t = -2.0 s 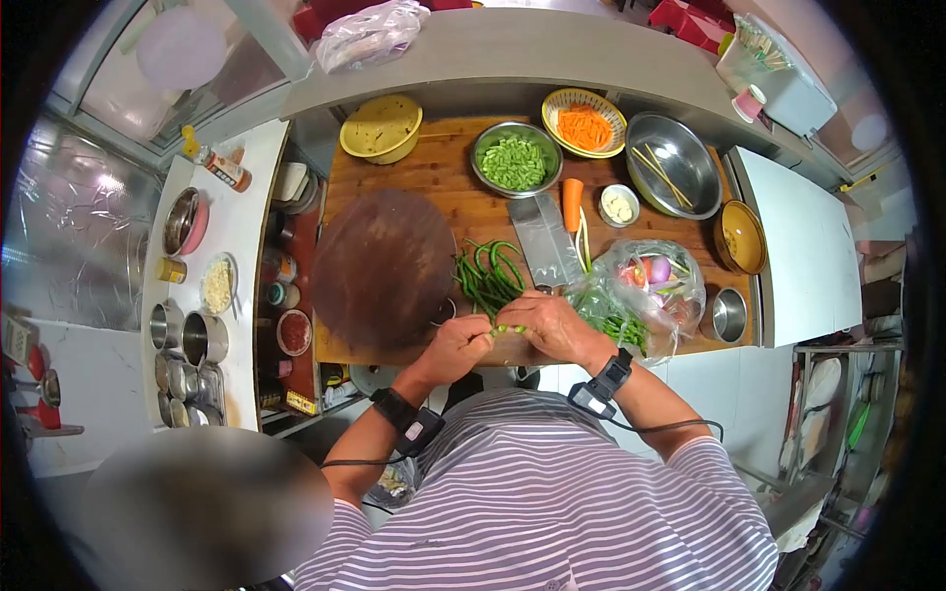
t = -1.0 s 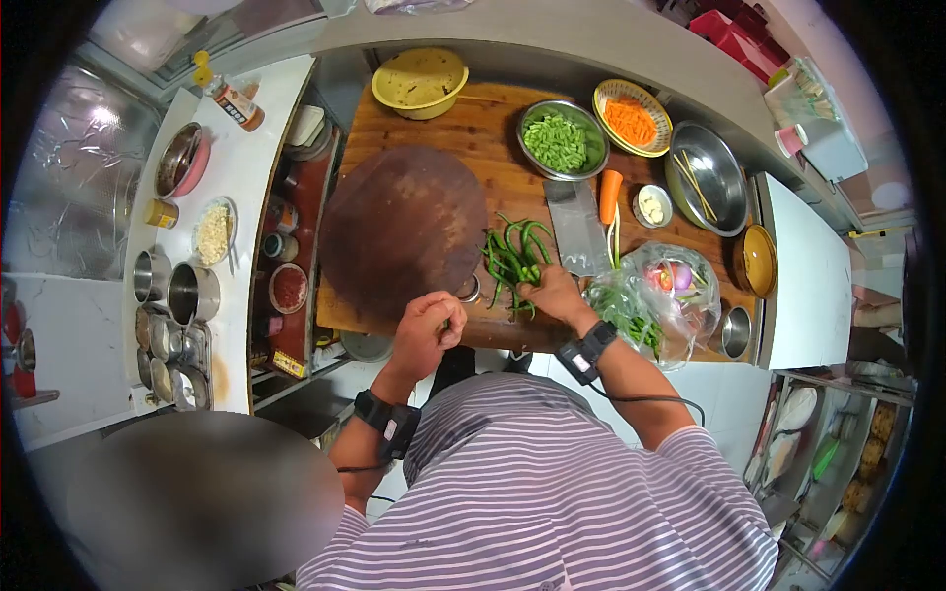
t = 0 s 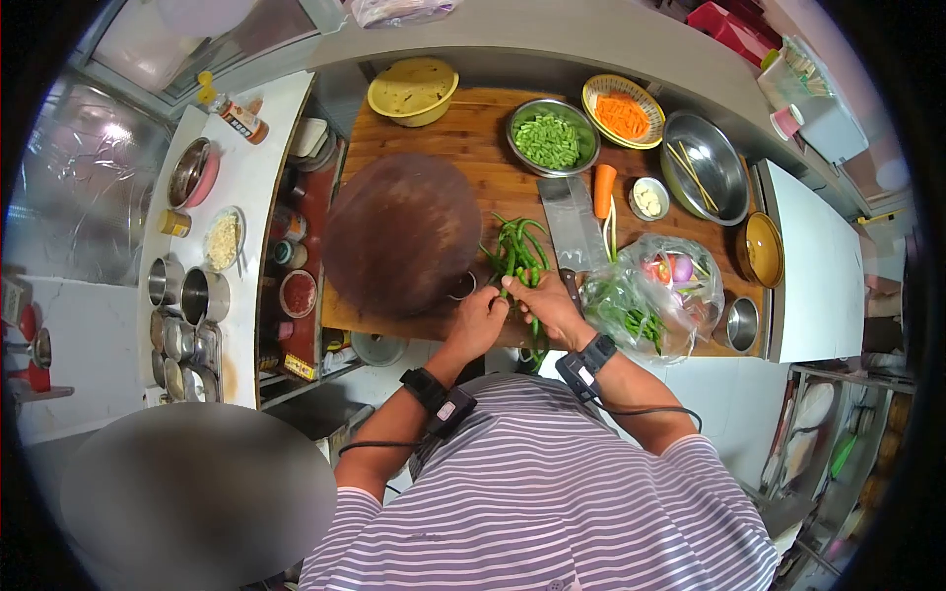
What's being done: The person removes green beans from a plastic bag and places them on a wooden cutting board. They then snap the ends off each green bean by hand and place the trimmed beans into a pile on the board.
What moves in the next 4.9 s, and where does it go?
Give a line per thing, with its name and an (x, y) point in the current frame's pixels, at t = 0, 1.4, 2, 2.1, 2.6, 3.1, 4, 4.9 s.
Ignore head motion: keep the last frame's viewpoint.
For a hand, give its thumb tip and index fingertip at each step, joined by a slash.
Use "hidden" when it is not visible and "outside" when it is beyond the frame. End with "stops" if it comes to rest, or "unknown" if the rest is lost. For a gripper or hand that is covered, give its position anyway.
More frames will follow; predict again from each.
bunch of long green peppers: (525, 291) (555, 220) (587, 215) (602, 213) (595, 236) (531, 255) (517, 273) (588, 236)
left hand: (502, 300)/(500, 302) (445, 270)/(453, 286) (431, 297)/(436, 303) (432, 300)/(436, 306) (422, 306)/(427, 315) (417, 309)/(425, 317) (488, 284)/(487, 274) (456, 276)/(466, 294)
right hand: (506, 281)/(514, 287) (539, 207)/(534, 206) (590, 184)/(581, 185) (623, 174)/(608, 175) (596, 189)/(593, 197) (526, 264)/(535, 248) (523, 279)/(529, 267) (581, 216)/(577, 214)

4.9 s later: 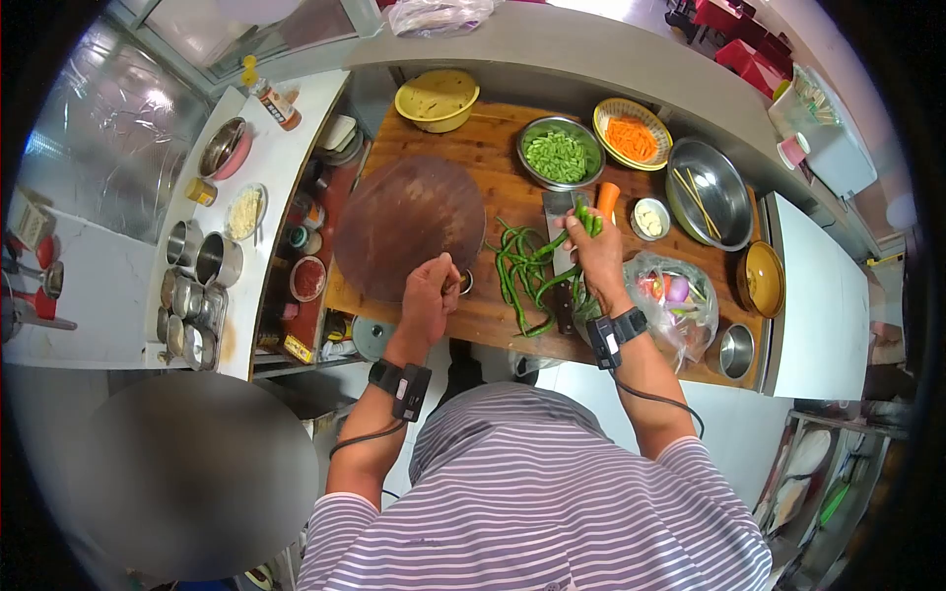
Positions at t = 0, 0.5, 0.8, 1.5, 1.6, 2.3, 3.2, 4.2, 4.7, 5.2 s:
bunch of long green peppers: (576, 236) (537, 283) (495, 308) (334, 423) (331, 431) (366, 426) (448, 271) (420, 213) stops
left hand: (447, 259)/(454, 276) (469, 312)/(484, 310) (460, 348)/(474, 348) (330, 452)/(333, 450) (325, 461)/(327, 458) (353, 466)/(345, 465) (333, 462)/(346, 466) (335, 402)/(344, 399) (340, 417)/(347, 417) (348, 411)/(353, 409)
right hand: (570, 217)/(567, 216) (540, 242)/(535, 249) (482, 272)/(483, 276) (313, 384)/(318, 391) (313, 389)/(317, 393) (358, 390)/(360, 389) (443, 237)/(444, 244) (555, 265)/(557, 263) (513, 252)/(507, 246) (531, 231)/(522, 221)

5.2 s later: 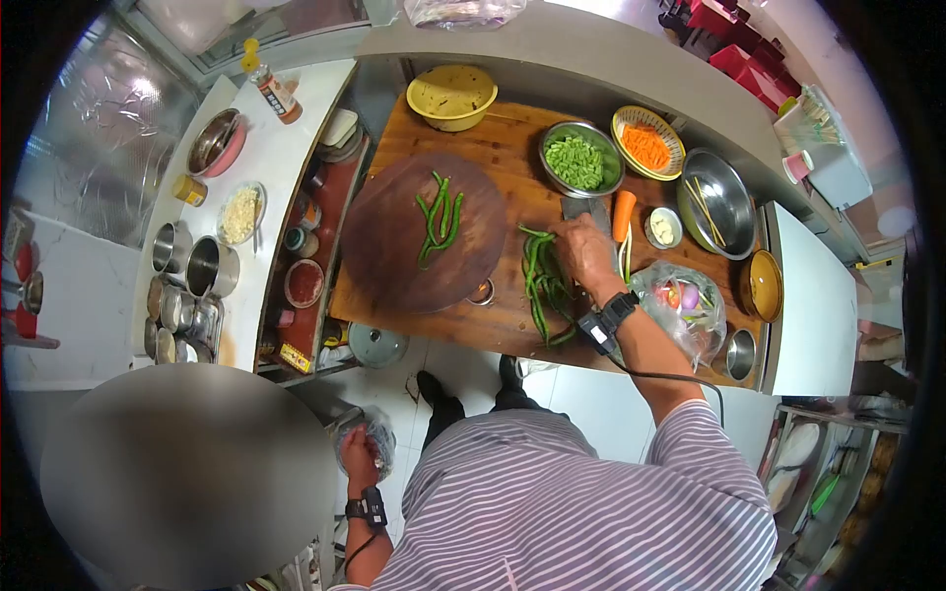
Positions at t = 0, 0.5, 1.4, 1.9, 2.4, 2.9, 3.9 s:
bunch of long green peppers: (550, 244) (476, 293) (430, 347) (442, 346) (445, 358) (450, 376) (436, 374)
left hand: (363, 428)/(367, 425) (453, 337)/(463, 323) (424, 365)/(420, 340) (417, 366)/(414, 356) (427, 379)/(421, 379) (429, 407)/(437, 402) (418, 395)/(415, 388)
right hand: (564, 242)/(555, 232) (500, 298)/(498, 285) (441, 356)/(436, 336) (442, 359)/(441, 341) (438, 376)/(438, 362) (443, 404)/(442, 394) (426, 396)/(438, 375)

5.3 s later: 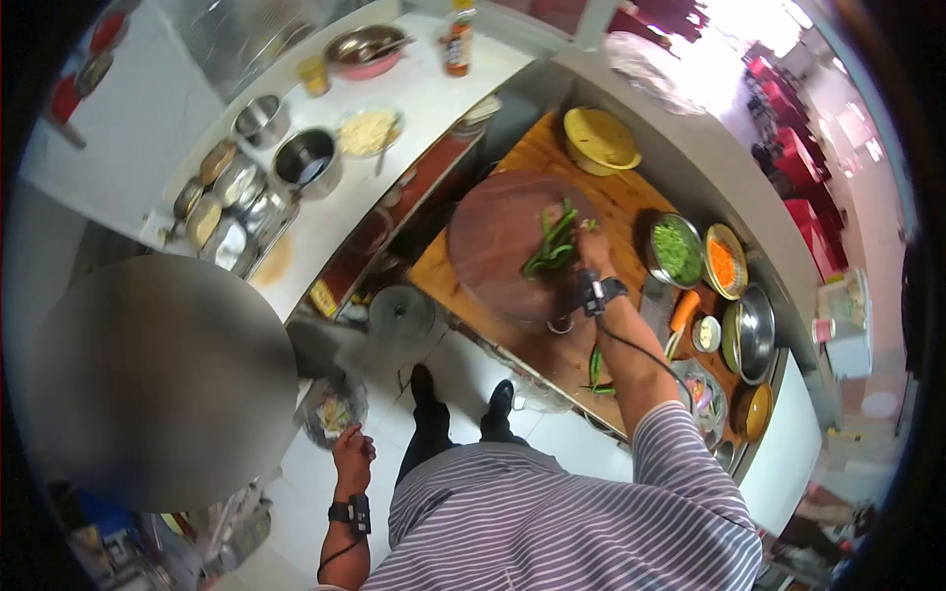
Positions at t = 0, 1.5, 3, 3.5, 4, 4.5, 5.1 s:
bunch of long green peppers: (566, 236) (584, 250) (584, 250) (584, 250) (584, 250) (584, 250) hidden
bunch of long green peppers: hidden (600, 349) (625, 356) (613, 350) (630, 348) (619, 349) (620, 342)
left hand: (360, 435)/(361, 425) (421, 369)/(418, 359) (588, 376)/(576, 379) (574, 379)/(568, 379) (553, 365)/(556, 370) (575, 377)/(565, 382) (574, 370)/(571, 375)
right hand: (581, 220)/(575, 233) (591, 353)/(596, 359) (604, 358)/(594, 361) (600, 349)/(586, 362) (617, 346)/(600, 352) (595, 351)/(596, 353) (600, 346)/(589, 355)

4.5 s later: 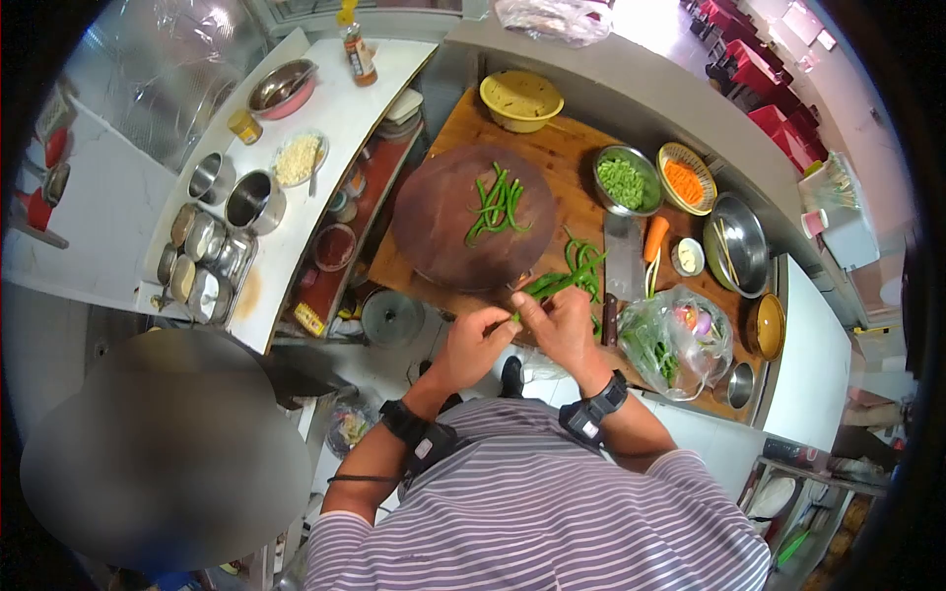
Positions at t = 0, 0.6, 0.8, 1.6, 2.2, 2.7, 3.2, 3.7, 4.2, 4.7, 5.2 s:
bunch of long green peppers: (548, 287) (550, 280) (549, 273) (500, 208) hidden hidden hidden hidden hidden hidden hidden
pair of curved green peppers: hidden hidden hidden hidden (584, 258) (630, 235) (617, 248) (551, 272) (536, 278) (546, 268) (531, 272)
left hand: (512, 326)/(507, 335) (507, 320)/(508, 325) (506, 318)/(504, 323) (411, 358)/(423, 353) (414, 368)/(424, 364) (436, 356)/(446, 353) (495, 318)/(498, 328) (517, 324)/(526, 329) (497, 319)/(502, 327) (479, 323)/(496, 325) (496, 332)/(502, 339)
right hand: (515, 294)/(523, 296) (521, 288)/(519, 300) (521, 280)/(513, 291) (495, 212)/(512, 215) (576, 274)/(589, 270) (623, 245)/(619, 244) (614, 257)/(602, 256) (544, 286)/(533, 284) (521, 294)/(517, 291) (531, 276)/(524, 272) (515, 286)/(509, 283)

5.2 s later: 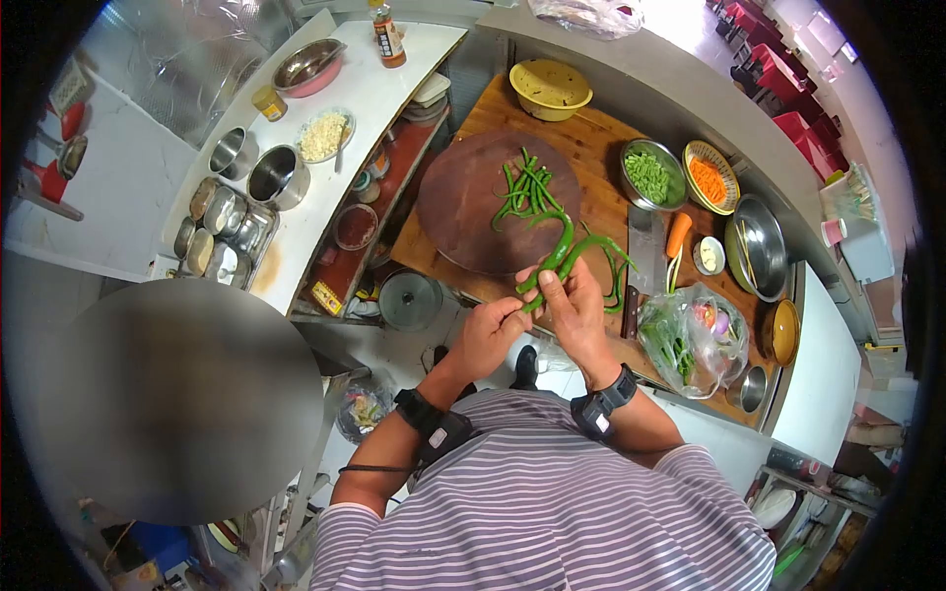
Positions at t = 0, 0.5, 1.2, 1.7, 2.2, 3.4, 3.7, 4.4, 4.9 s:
pair of curved green peppers: (562, 256) (561, 252) (521, 189) hidden hidden hidden hidden hidden hidden
long green pepper: hidden hidden hidden hidden hidden (608, 248) (585, 265) (558, 190) (618, 259)
left hand: (523, 314)/(528, 322) (525, 324)/(527, 327) (370, 397)/(374, 400) (357, 443)/(360, 441) (340, 447)/(337, 442) (458, 302)/(458, 287) (548, 268)/(556, 241) (528, 242)/(525, 248) (557, 282)/(552, 280)
right hand: (547, 268)/(540, 266) (564, 254)/(549, 255) (523, 186)/(532, 190) (532, 232)/(538, 219) (546, 284)/(545, 275) (626, 281)/(636, 281) (610, 292)/(620, 282) (585, 275)/(585, 271) (564, 268)/(563, 267)

